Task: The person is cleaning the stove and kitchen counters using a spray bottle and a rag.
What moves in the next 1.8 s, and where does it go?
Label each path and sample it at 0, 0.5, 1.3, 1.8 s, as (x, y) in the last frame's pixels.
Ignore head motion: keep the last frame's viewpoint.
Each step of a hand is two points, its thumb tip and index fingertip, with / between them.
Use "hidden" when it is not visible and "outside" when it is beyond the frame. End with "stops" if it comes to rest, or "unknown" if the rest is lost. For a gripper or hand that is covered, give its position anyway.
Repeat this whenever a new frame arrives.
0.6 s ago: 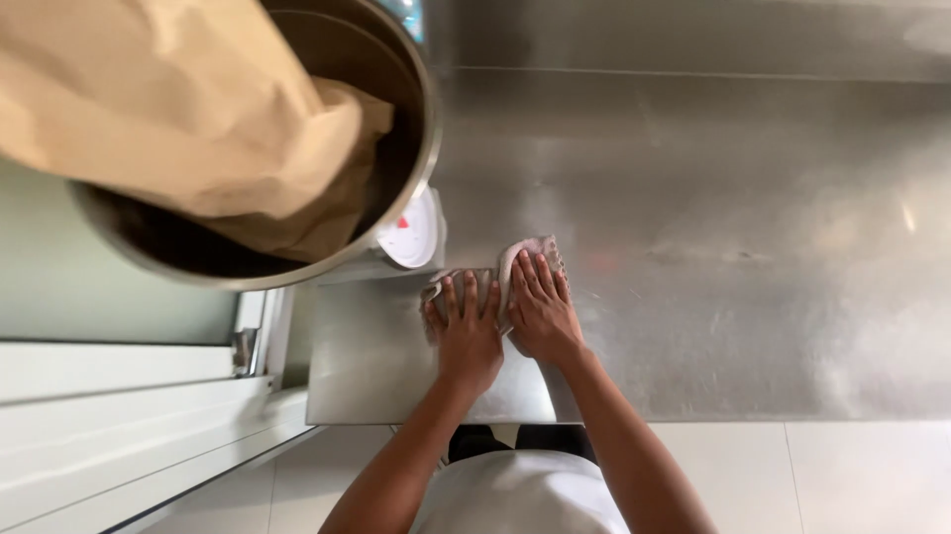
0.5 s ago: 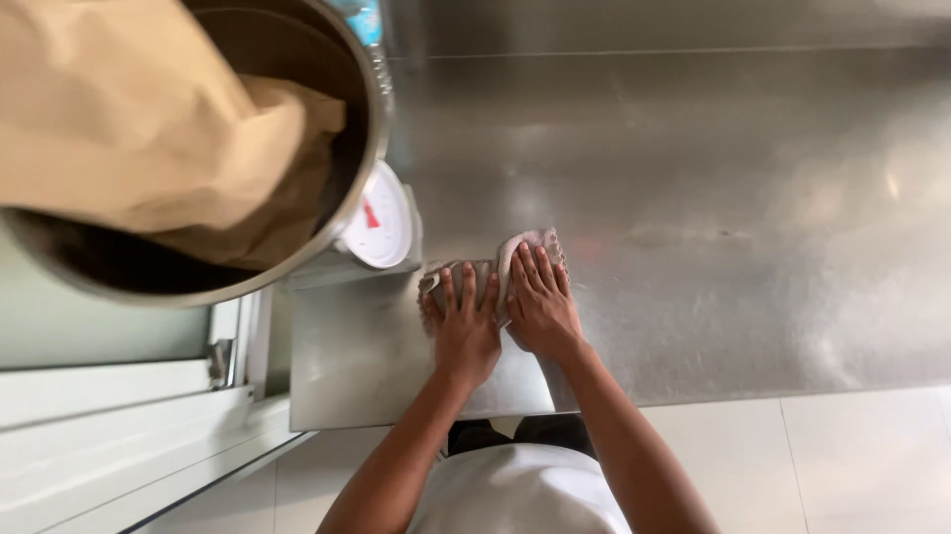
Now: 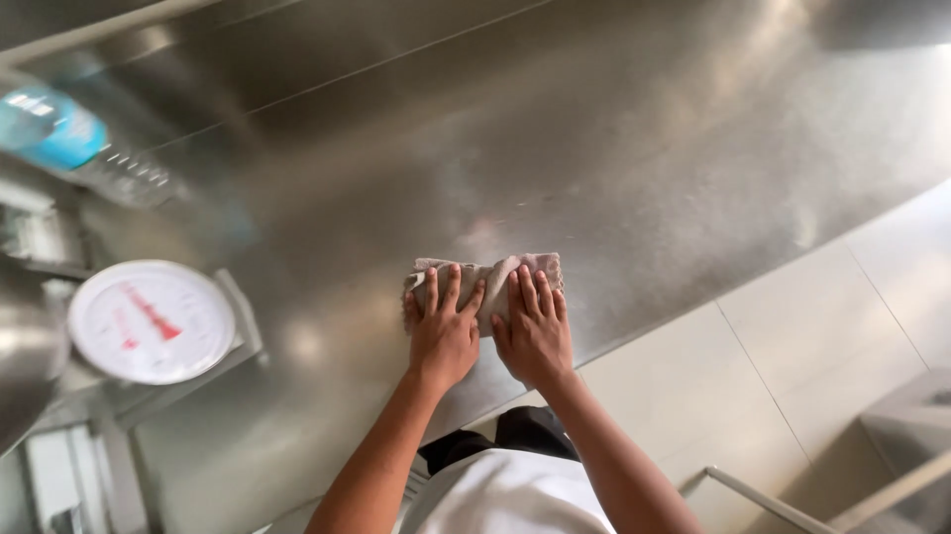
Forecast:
grey cleaning rag: (486, 285) (560, 320) (581, 352) (596, 365)
left hand: (474, 322)/(483, 282) (534, 335)/(557, 309) (578, 382)/(606, 354) (592, 393)/(626, 374)
right hand: (497, 317)/(517, 271) (556, 357)/(588, 326) (597, 413)/(600, 398) (591, 426)/(588, 429)

